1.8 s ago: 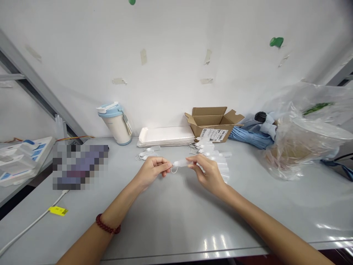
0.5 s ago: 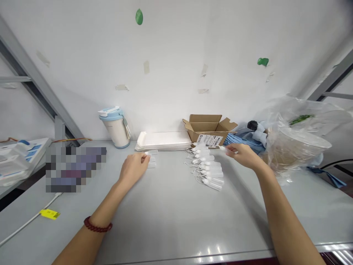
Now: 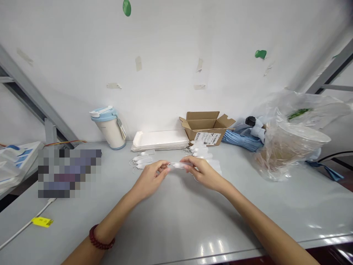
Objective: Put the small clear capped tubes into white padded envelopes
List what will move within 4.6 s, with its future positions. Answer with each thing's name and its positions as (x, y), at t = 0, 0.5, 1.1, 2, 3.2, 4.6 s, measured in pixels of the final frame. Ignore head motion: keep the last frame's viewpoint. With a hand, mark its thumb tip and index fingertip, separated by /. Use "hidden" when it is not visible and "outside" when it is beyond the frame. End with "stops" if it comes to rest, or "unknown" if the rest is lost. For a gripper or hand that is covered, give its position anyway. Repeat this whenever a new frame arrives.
small clear capped tube: (179, 166) (181, 164) (180, 167) (180, 167) (179, 171) (154, 173)
left hand: (171, 169)/(172, 167) (170, 170)/(170, 175) (171, 167)/(169, 173) (170, 167)/(169, 173) (171, 172)/(169, 177) (145, 176)/(138, 183)
right hand: (185, 167)/(180, 167) (187, 162)/(183, 162) (184, 165)/(180, 166) (185, 166)/(179, 166) (182, 169)/(178, 169) (205, 150)/(201, 144)

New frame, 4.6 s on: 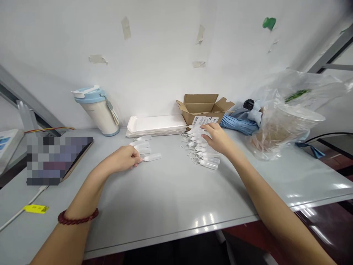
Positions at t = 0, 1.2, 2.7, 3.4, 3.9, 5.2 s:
small clear capped tube: (199, 130) (173, 150) (176, 146) (176, 148) (176, 149) (176, 151)
left hand: (142, 161)/(135, 167) (139, 150)/(130, 156) (164, 147)/(163, 152) (164, 149)/(163, 155) (165, 150)/(163, 156) (167, 153)/(166, 157)
right hand: (203, 135)/(198, 129) (178, 151)/(174, 147) (182, 148)/(179, 143) (182, 149)/(178, 147) stops

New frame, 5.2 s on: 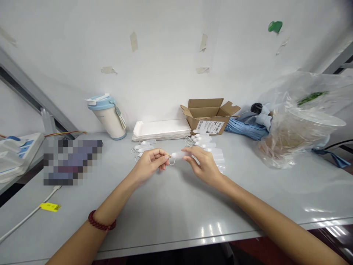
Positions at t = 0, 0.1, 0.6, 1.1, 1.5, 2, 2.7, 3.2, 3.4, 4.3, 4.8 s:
small clear capped tube: (180, 155) (180, 154) (178, 155) (178, 157) (154, 140) (146, 144) stops
small clear capped tube: hidden hidden hidden hidden hidden hidden (204, 135) (203, 132) (202, 132) (189, 144) (186, 144)
left hand: (171, 157)/(169, 161) (171, 160)/(171, 158) (171, 153)/(170, 163) (172, 157)/(168, 167) (146, 139)/(144, 147) (138, 140)/(138, 143) (140, 138)/(139, 138) (140, 138)/(140, 140) (140, 138)/(140, 140) (178, 163)/(179, 160) (173, 153)/(172, 160)
right hand: (185, 156)/(180, 152) (187, 154)/(182, 151) (185, 155)/(181, 152) (184, 158)/(180, 154) (197, 141)/(193, 137) (208, 132)/(201, 133) (206, 129)/(201, 134) (211, 124)/(202, 131) (211, 124)/(202, 130) (197, 145)/(192, 139) (193, 146)/(191, 140)

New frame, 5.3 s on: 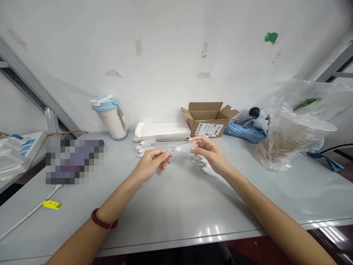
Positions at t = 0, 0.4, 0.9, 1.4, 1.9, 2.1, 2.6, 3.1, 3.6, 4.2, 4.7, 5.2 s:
small clear capped tube: (184, 148) (185, 148) (185, 148) (183, 150) (183, 150) (183, 150) (179, 155) (179, 156) (179, 157) (150, 144) stops
left hand: (171, 152)/(173, 158) (170, 152)/(172, 153) (172, 154)/(172, 159) (172, 153)/(173, 158) (171, 153)/(172, 158) (171, 153)/(172, 158) (171, 154)/(168, 162) (171, 155)/(168, 163) (171, 157)/(168, 165) (141, 143)/(142, 146) (136, 141)/(136, 140) (141, 143)/(142, 141)
right hand: (193, 148)/(192, 144) (193, 147)/(192, 143) (194, 146)/(192, 143) (191, 148)/(190, 146) (191, 148)/(191, 147) (191, 149)/(191, 148) (187, 154)/(189, 154) (187, 155)/(188, 156) (185, 157)/(188, 157) (205, 139)/(200, 136) (204, 139)/(200, 137) (207, 136)/(202, 136)

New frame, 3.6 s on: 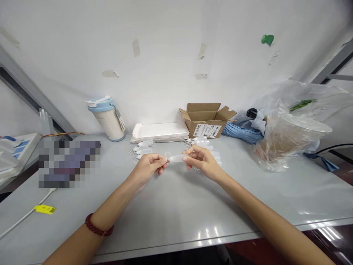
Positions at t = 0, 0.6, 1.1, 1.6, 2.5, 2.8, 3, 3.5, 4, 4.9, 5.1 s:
small clear capped tube: (177, 158) (148, 146) (145, 144) (147, 145) hidden hidden hidden hidden hidden hidden hidden
small clear capped tube: hidden hidden hidden (200, 138) (202, 136) (192, 142) (187, 147) (184, 150) stops
left hand: (169, 158)/(166, 167) (139, 145)/(140, 147) (133, 142)/(134, 142) (139, 144)/(140, 143) (151, 147)/(154, 145) (162, 153)/(165, 149) (167, 156)/(169, 153) (172, 163)/(172, 162) (170, 157)/(169, 157) stops
right hand: (183, 158)/(186, 158) (203, 140)/(199, 137) (203, 140)/(199, 137) (205, 137)/(201, 137) (207, 136)/(206, 133) (199, 139)/(197, 141) (194, 142)/(193, 147) (192, 144)/(190, 150) (192, 145)/(192, 152) stops

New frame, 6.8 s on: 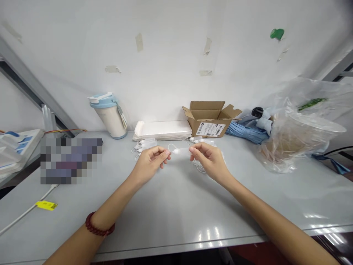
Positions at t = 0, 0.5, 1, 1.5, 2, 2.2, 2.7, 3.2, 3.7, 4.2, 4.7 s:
small clear capped tube: (182, 152) (181, 154) (183, 155) (157, 143) (148, 150) (148, 148) (148, 148) (148, 148) hidden hidden hidden
small clear capped tube: hidden hidden hidden hidden (204, 141) (205, 141) (204, 141) (208, 132) (187, 146) (185, 150) (186, 150)
left hand: (171, 152)/(171, 158) (172, 152)/(172, 158) (173, 155)/(172, 161) (149, 144)/(147, 150) (140, 145)/(137, 152) (137, 141)/(137, 146) (166, 155)/(165, 153) (170, 164)/(163, 173) (172, 153)/(172, 152) (172, 153)/(174, 157) (172, 155)/(175, 158)
right hand: (191, 148)/(191, 154) (189, 149)/(189, 158) (190, 149)/(191, 160) (205, 137)/(203, 138) (208, 139)/(205, 137) (209, 138)/(205, 137) (211, 141)/(207, 139) (215, 134)/(212, 131) (197, 142)/(192, 144) (194, 146)/(190, 146) (194, 145)/(190, 146)

